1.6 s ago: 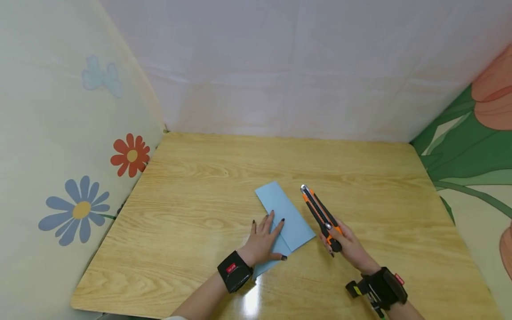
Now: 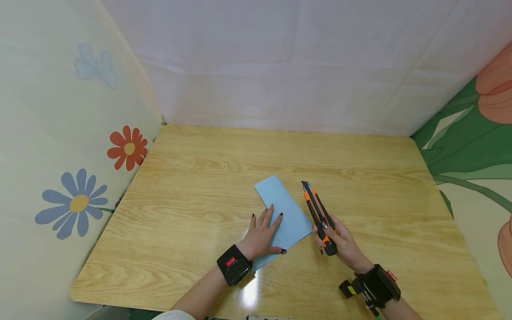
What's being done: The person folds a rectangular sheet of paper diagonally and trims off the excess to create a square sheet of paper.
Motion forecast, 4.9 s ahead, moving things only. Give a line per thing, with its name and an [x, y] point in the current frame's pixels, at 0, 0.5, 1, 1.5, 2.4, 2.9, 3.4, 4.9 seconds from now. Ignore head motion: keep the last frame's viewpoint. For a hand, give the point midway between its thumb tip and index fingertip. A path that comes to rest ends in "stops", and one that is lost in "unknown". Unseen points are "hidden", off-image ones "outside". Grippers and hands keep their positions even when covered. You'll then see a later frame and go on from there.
black and orange utility knife: [320, 220] [320, 222] [319, 228] [321, 236] [312, 249] [320, 240] [319, 238] [317, 242]
folded light blue paper sheet: [278, 220] [274, 221] [273, 222] [273, 221] [273, 221] [273, 221] [274, 220] [267, 212]
right hand: [313, 221] [314, 223] [313, 229] [315, 237] [308, 254] [318, 243] [316, 243] [314, 249]

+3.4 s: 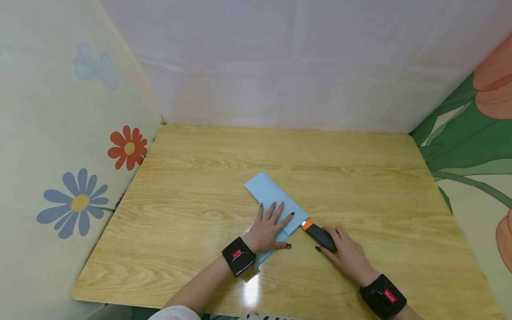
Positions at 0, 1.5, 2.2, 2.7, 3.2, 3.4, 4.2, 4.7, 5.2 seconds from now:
folded light blue paper sheet: [273, 218] [266, 210] stops
left hand: [284, 231] [273, 222] [273, 223] [271, 225] [269, 229] [269, 230] [271, 220] unknown

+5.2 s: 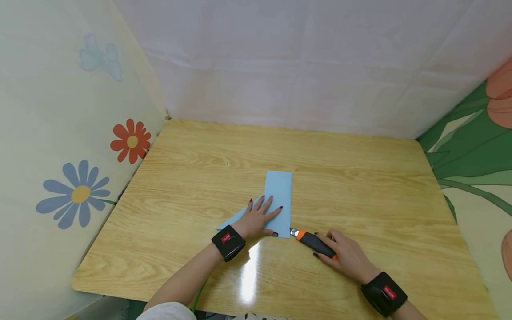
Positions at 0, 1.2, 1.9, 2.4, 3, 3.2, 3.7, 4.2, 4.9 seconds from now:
black and orange utility knife: [314, 243] [312, 240] [313, 238] [314, 237] [312, 233] [313, 234] [312, 233] [311, 233] [310, 229]
right hand: [312, 249] [310, 246] [310, 244] [311, 241] [309, 238] [309, 238] [309, 238] [309, 239] [307, 234]

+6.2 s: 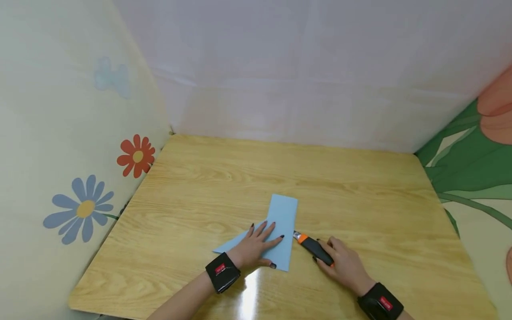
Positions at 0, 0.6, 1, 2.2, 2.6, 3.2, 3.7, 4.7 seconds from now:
black and orange utility knife: [314, 248] [315, 246] [316, 247] [315, 240] [315, 238] [314, 235] [312, 235] [313, 228]
right hand: [310, 253] [312, 252] [313, 252] [312, 246] [312, 244] [311, 242] [310, 240] [311, 234]

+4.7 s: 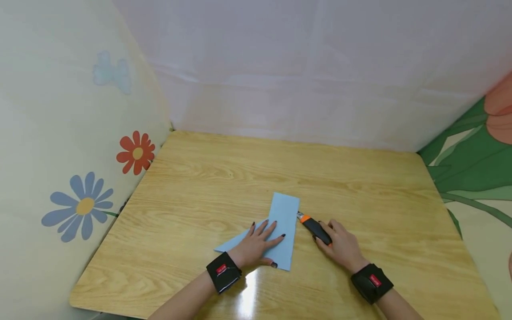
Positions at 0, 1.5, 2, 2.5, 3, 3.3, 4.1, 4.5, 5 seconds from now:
black and orange utility knife: [314, 228] [319, 221] [319, 218] [318, 217] [318, 216] [320, 214] [362, 209] [363, 209] [371, 212]
right hand: [312, 234] [317, 224] [317, 222] [317, 221] [315, 220] [318, 218] [361, 217] [363, 218] [363, 209]

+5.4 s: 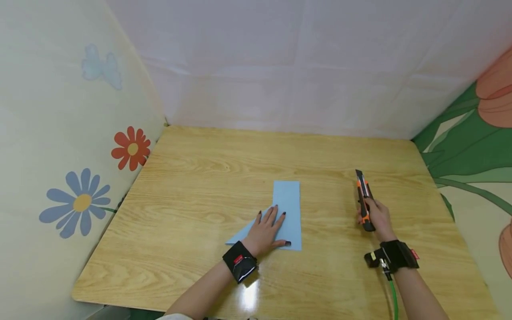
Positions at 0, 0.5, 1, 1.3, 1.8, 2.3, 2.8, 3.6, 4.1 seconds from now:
light blue rectangular paper strip: [287, 214] [287, 214] [287, 214] [287, 214] [287, 214] [287, 214] [292, 218] [344, 212] [344, 216]
right hand: [357, 199] [359, 203] [369, 207] [367, 209] [311, 208] [269, 238] [278, 242] [331, 243] [307, 234]

